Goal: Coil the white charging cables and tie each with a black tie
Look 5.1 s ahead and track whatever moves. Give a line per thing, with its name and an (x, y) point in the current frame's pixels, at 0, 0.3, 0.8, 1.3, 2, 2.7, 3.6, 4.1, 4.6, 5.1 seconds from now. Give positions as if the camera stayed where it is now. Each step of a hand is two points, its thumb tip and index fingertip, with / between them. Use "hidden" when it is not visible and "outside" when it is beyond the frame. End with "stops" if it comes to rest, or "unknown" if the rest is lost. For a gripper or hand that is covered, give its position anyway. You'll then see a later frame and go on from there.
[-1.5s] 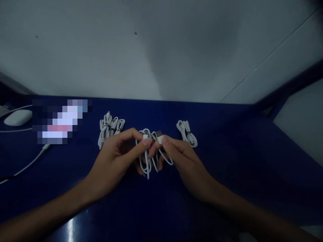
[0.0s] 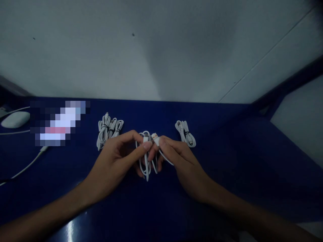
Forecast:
white charging cable: (150, 153) (150, 153) (151, 154) (150, 154) (147, 149) (149, 146) (147, 145) stops
left hand: (157, 147)/(151, 154) (156, 145)/(151, 155) (157, 146)/(151, 154) (155, 145)/(150, 155) (150, 143)/(146, 144) (145, 136)/(153, 134) (139, 131)/(151, 129) (137, 130)/(153, 129) (138, 130)/(149, 122) (147, 142)/(155, 137)
right hand: (157, 137)/(152, 165) (159, 136)/(150, 165) (157, 137)/(150, 164) (155, 138)/(149, 165) (155, 139)/(158, 157) (165, 131)/(161, 142) (156, 137)/(155, 144) (157, 136)/(157, 143) (157, 136)/(159, 146) (154, 140)/(158, 147)

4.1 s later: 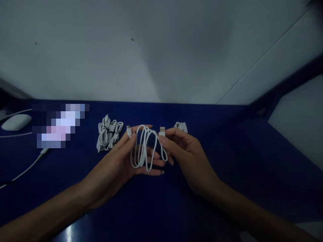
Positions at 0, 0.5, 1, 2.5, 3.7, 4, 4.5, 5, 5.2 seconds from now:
white charging cable: (147, 148) (145, 145) (146, 146) (148, 158) (158, 169) (159, 169) (157, 171) (153, 176) (159, 179)
left hand: (138, 131)/(153, 129) (138, 130)/(149, 122) (148, 142)/(156, 138) (152, 145)/(142, 175) (160, 155)/(162, 193) (164, 159)/(145, 187) (161, 160)/(153, 185) (162, 165)/(156, 190) (164, 170)/(165, 200)
right hand: (158, 136)/(157, 143) (157, 136)/(159, 146) (155, 140)/(159, 147) (144, 160)/(146, 146) (154, 150)/(165, 165) (156, 150)/(164, 166) (157, 150)/(171, 170) (156, 151)/(164, 169) (161, 159)/(169, 179)

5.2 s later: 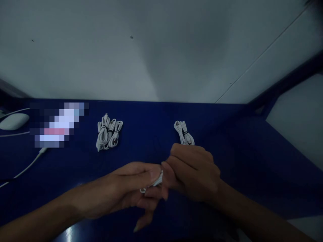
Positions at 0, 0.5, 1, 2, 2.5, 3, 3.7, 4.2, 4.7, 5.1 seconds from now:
white charging cable: (159, 178) (159, 174) (158, 170) (157, 168) (160, 174) (158, 160) (137, 134) (136, 132) (144, 141) (144, 140)
black twist tie: (154, 142) (154, 142) (154, 142) (154, 142) (154, 142) (156, 143) (157, 145) (160, 135) (159, 132) (156, 130)
left hand: (164, 169)/(165, 198) (162, 166)/(156, 186) (157, 163)/(161, 193) (161, 163)/(147, 185) (166, 172)/(148, 193) (160, 159)/(145, 183) (141, 133)/(133, 153) (141, 133)/(133, 151) (146, 143)/(140, 160) (145, 143)/(140, 159)
right hand: (161, 159)/(168, 178) (157, 158)/(161, 166) (162, 151)/(172, 173) (157, 151)/(169, 171) (157, 158)/(169, 174) (160, 143)/(156, 152) (162, 152)/(160, 153) (163, 136)/(163, 140) (161, 132)/(161, 137) (159, 136)/(158, 140)

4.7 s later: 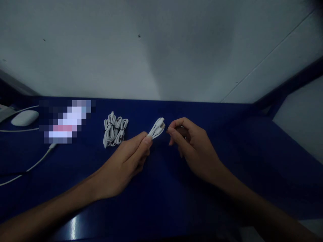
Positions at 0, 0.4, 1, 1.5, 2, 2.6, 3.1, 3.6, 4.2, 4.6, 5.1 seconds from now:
white charging cable: (151, 136) (151, 136) (152, 135) (153, 135) (152, 132) (146, 130) (146, 129) (154, 135) (157, 141) (158, 140) (155, 138)
black twist tie: (165, 128) (162, 126) (163, 126) (164, 126) (155, 132) (149, 133) (149, 131) (154, 137) (156, 144) (157, 143) (155, 141)
left hand: (153, 138)/(147, 155) (153, 138)/(146, 154) (153, 138)/(147, 155) (154, 137)/(145, 157) (154, 134)/(147, 154) (147, 129)/(139, 147) (145, 124)/(142, 148) (154, 133)/(137, 156) (155, 141)/(159, 168) (155, 139)/(154, 163) (153, 139)/(149, 158)
right hand: (167, 128)/(167, 133) (166, 132)/(165, 136) (163, 133)/(162, 137) (162, 134)/(162, 141) (158, 144)/(159, 151) (159, 141)/(161, 147) (158, 139)/(162, 144) (159, 147)/(157, 145) (154, 152)/(163, 165) (157, 151)/(158, 162) (156, 145)/(155, 155)

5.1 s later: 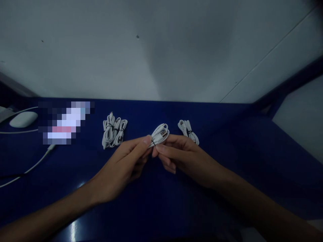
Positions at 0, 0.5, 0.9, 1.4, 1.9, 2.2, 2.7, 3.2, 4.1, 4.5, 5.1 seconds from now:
white charging cable: (154, 141) (153, 140) (153, 140) (156, 140) (155, 145) (155, 147) (154, 147) (154, 147) (162, 150) (159, 142) (158, 144)
black twist tie: (153, 143) (152, 142) (153, 142) (155, 142) (158, 144) (159, 145) (157, 144) (156, 142) (163, 143) (162, 145) (160, 147)
left hand: (152, 141)/(148, 161) (150, 141)/(149, 160) (149, 140)/(142, 162) (154, 141)/(156, 147) (158, 146)/(162, 118) (160, 146)/(162, 119) (158, 145)/(154, 123) (155, 137)/(155, 125) (153, 151)/(167, 143) (157, 150)/(160, 148) (159, 145)/(157, 132)
right hand: (154, 147)/(154, 157) (155, 146)/(155, 159) (156, 147)/(154, 155) (159, 144)/(159, 157) (159, 146)/(161, 158) (159, 146)/(164, 160) (158, 144)/(159, 156) (157, 143)/(158, 155) (163, 140)/(167, 154) (163, 143)/(166, 157) (163, 146)/(169, 159)

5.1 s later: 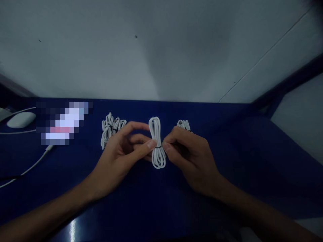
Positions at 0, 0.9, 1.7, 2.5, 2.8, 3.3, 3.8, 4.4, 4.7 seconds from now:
white charging cable: (157, 144) (162, 155) (156, 148) (154, 144) (153, 144) (157, 143) (155, 141) (153, 140) (152, 140)
black twist tie: (159, 147) hidden (159, 145) (157, 142) (157, 142) (158, 140) (158, 141) stops
left hand: (158, 145)/(156, 132) (154, 155)/(164, 150) (161, 150)/(160, 143) (158, 145)/(160, 138) (156, 144)/(158, 138) (148, 144)/(156, 133) (154, 149)/(156, 144) (159, 151)/(151, 141) (156, 148)/(150, 142)
right hand: (162, 145)/(168, 158) (157, 147)/(165, 157) (160, 145)/(164, 159) (160, 142)/(162, 147) (158, 143)/(160, 146) (161, 140)/(165, 145) (158, 144)/(164, 149) (158, 141)/(161, 148) (158, 143)/(159, 149)

